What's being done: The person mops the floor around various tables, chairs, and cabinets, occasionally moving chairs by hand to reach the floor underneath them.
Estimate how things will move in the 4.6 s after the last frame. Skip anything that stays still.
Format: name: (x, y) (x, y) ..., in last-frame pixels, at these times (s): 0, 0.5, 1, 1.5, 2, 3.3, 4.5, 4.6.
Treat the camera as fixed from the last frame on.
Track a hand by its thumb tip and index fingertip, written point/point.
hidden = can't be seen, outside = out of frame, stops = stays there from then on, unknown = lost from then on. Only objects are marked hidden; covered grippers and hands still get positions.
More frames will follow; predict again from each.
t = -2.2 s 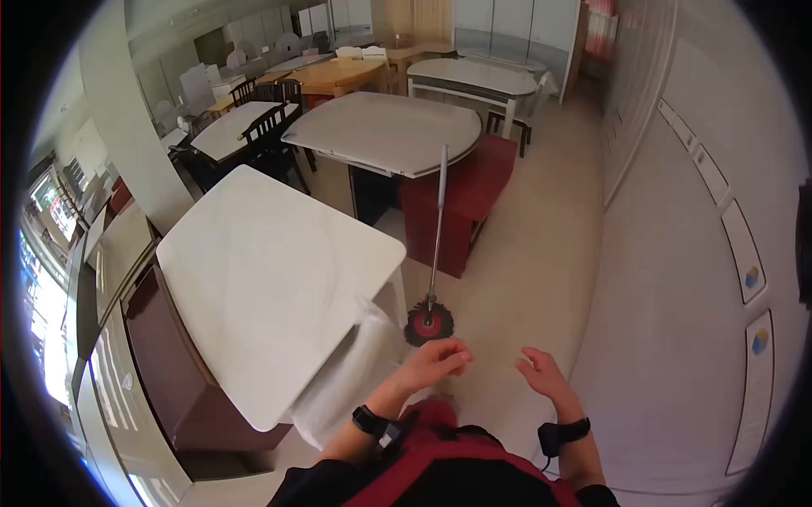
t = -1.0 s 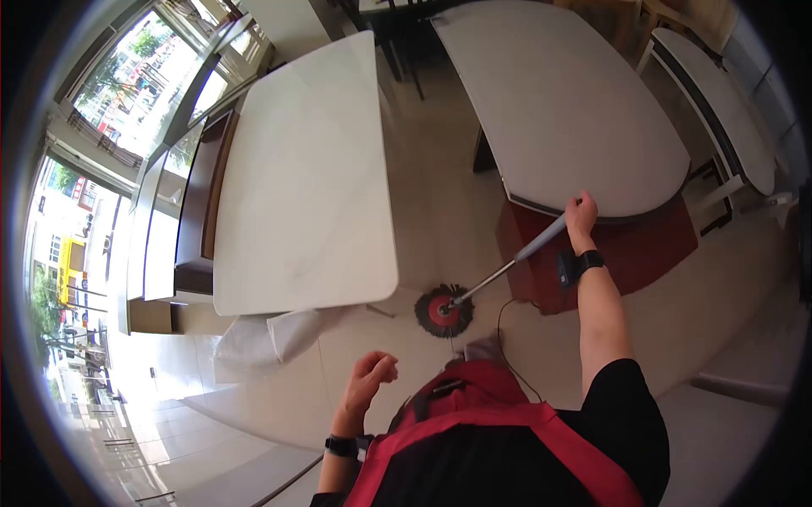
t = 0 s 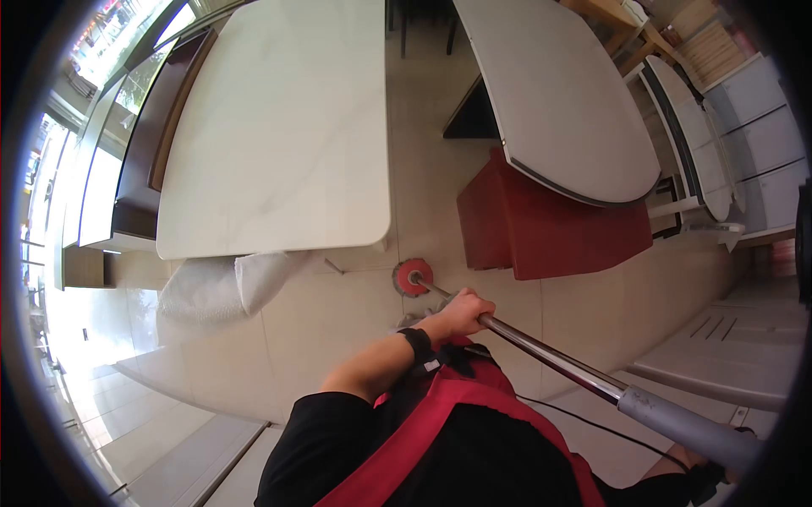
spin mop with red head and gray grip: (497, 327) (488, 202) (488, 251) (482, 324) (312, 332) (535, 321) (537, 312) (550, 292)
left hand: (486, 329)/(486, 319) (530, 238)/(525, 229) (542, 308)/(539, 302) (566, 380)/(558, 373) (339, 370)/(338, 366) (619, 369)/(613, 363) (640, 325)/(630, 320) (649, 314)/(641, 307)

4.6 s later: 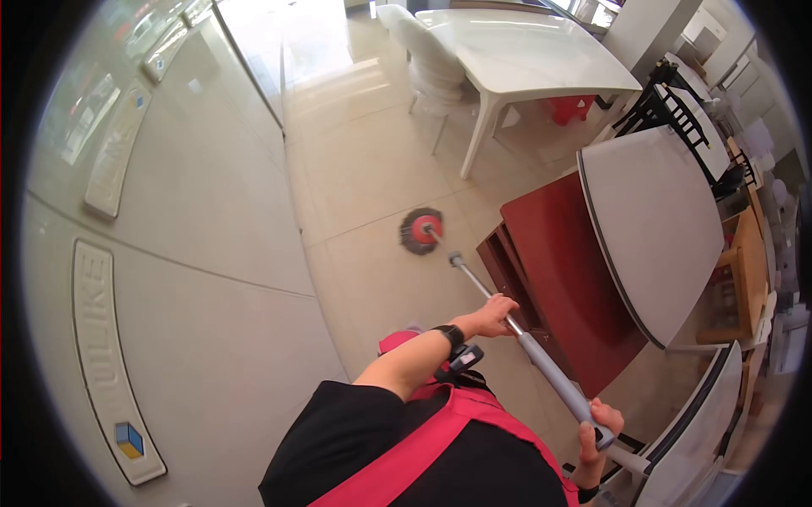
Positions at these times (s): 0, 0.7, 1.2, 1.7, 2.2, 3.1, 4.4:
spin mop with red head and gray grip: (480, 285) (370, 320) (346, 344) (483, 478) (554, 435) (636, 449) (719, 362)
left hand: (512, 334)/(517, 309) (429, 346)/(422, 333) (403, 357)/(400, 350) (519, 467)/(517, 463) (546, 439)/(552, 435) (606, 457)/(610, 456) (693, 375)/(693, 370)
right hand: (580, 430)/(600, 412) (515, 425)/(523, 410) (478, 454)/(481, 445) outside outside outside (736, 405)/(741, 400)

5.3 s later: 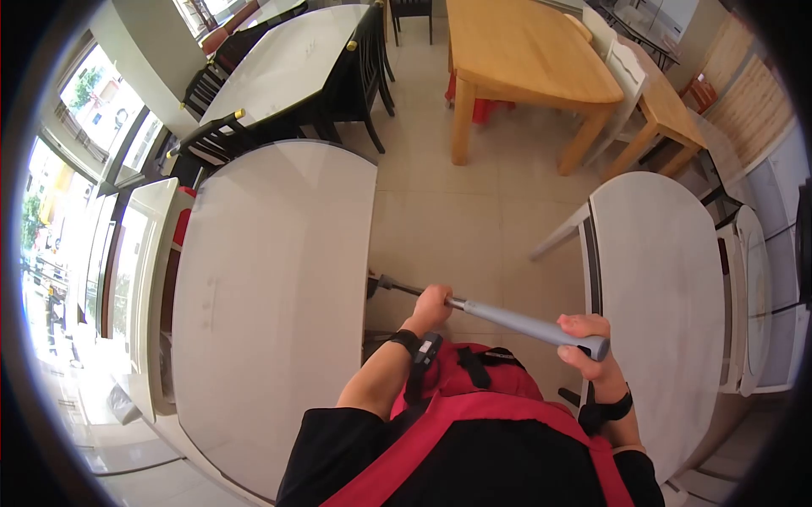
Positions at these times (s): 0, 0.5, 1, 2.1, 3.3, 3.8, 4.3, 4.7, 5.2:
spin mop with red head and gray grip: (412, 290) (413, 170) (398, 94) (358, 95) (339, 93) (332, 108) (436, 45) (433, 28) (413, 10)
left hand: (447, 302)/(446, 300) (456, 206)/(455, 202) (430, 122)/(426, 114) (402, 104)/(401, 103) (386, 101)/(381, 101) (365, 131)/(364, 130) (474, 75)/(472, 75) (451, 62)/(448, 57) (424, 31)/(428, 27)
right hand: (565, 351)/(567, 329) (524, 220)/(528, 191) (474, 106)/(471, 94) (464, 46)/(458, 34) (427, 27)/(422, 22) (410, 60)/(404, 55) (510, 4)/outside (455, 23)/(455, 15) (422, 13)/(426, 12)

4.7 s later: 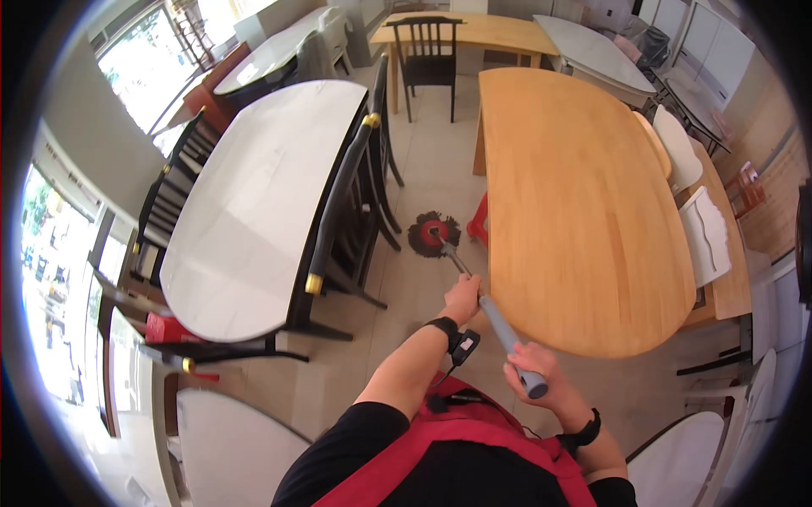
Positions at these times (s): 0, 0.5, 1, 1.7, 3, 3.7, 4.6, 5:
spin mop with red head and gray grip: (462, 267) (427, 161) (434, 111) (441, 61) (430, 25) (344, 38) (267, 50) (239, 69)
left hand: (484, 303)/(481, 286) (445, 210)/(453, 200) (452, 150)/(458, 143) (458, 89)/(463, 86) (459, 32)/(458, 34) (366, 44)/(367, 43) (285, 57)/(279, 58) (246, 75)/(247, 77)
right hand: (508, 368)/(514, 359) (443, 215)/(452, 207) (453, 132)/(461, 129) (460, 66)/(466, 66) outside (385, 10)/(382, 3) (288, 29)/(283, 26) (256, 53)/(251, 56)

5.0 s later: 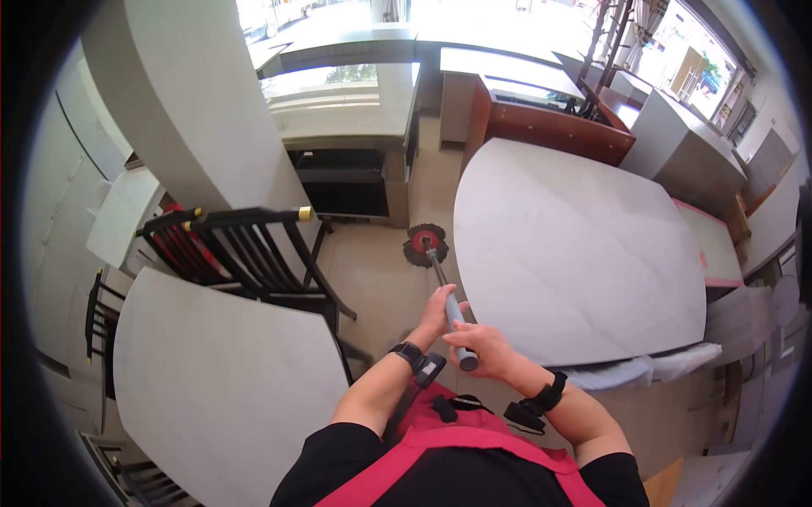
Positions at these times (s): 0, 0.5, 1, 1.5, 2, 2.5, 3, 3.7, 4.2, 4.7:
spin mop with red head and gray grip: (440, 275) (413, 144) (413, 156) (444, 265) (410, 252) (381, 240) (421, 268) (378, 206) (365, 253) (347, 237)
left hand: (449, 291)/(454, 285) (401, 250)/(397, 247) (408, 239)/(406, 233) (474, 315)/(475, 305) (454, 292)/(447, 289) (430, 274)/(423, 274) (500, 314)/(493, 304) (410, 241)/(403, 217) (404, 310)/(402, 298) (391, 285)/(374, 281)
right hand: (458, 360)/(447, 340) (420, 193)/(414, 180) (412, 226)/(408, 212) (504, 401)/(512, 363) (502, 335)/(507, 320) (487, 286)/(491, 265) (701, 357)/(716, 339) (417, 280)/(419, 249) (400, 334)/(399, 316) (377, 312)/(379, 291)

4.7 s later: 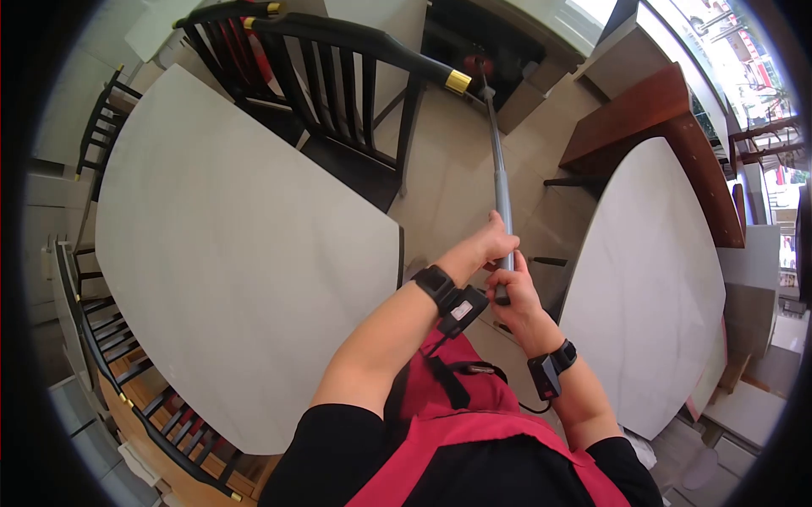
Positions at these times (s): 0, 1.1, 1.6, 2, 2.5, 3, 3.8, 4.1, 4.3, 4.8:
spin mop with red head and gray grip: (496, 146) (505, 100) (481, 163) (495, 108) (479, 88) (477, 132) (469, 45) (460, 41) (461, 48) (468, 91)
left hand: (515, 244)/(488, 214) (503, 135)/(492, 121) (466, 230)/(452, 217) (487, 146)/(480, 141) (477, 123)/(467, 118) (478, 200)/(466, 192) (469, 63)/(460, 63) (463, 64)/(450, 57) (466, 78)/(451, 69) (470, 123)/(466, 126)
right hand: (490, 281)/(501, 247) (474, 176)/(480, 168) (407, 318)/(406, 317) (448, 204)/(450, 200) (463, 177)/(466, 174) (460, 273)/(460, 268) (472, 103)/(472, 91) (474, 104)/(470, 92) (473, 123)/(472, 111) (456, 211)/(458, 201)

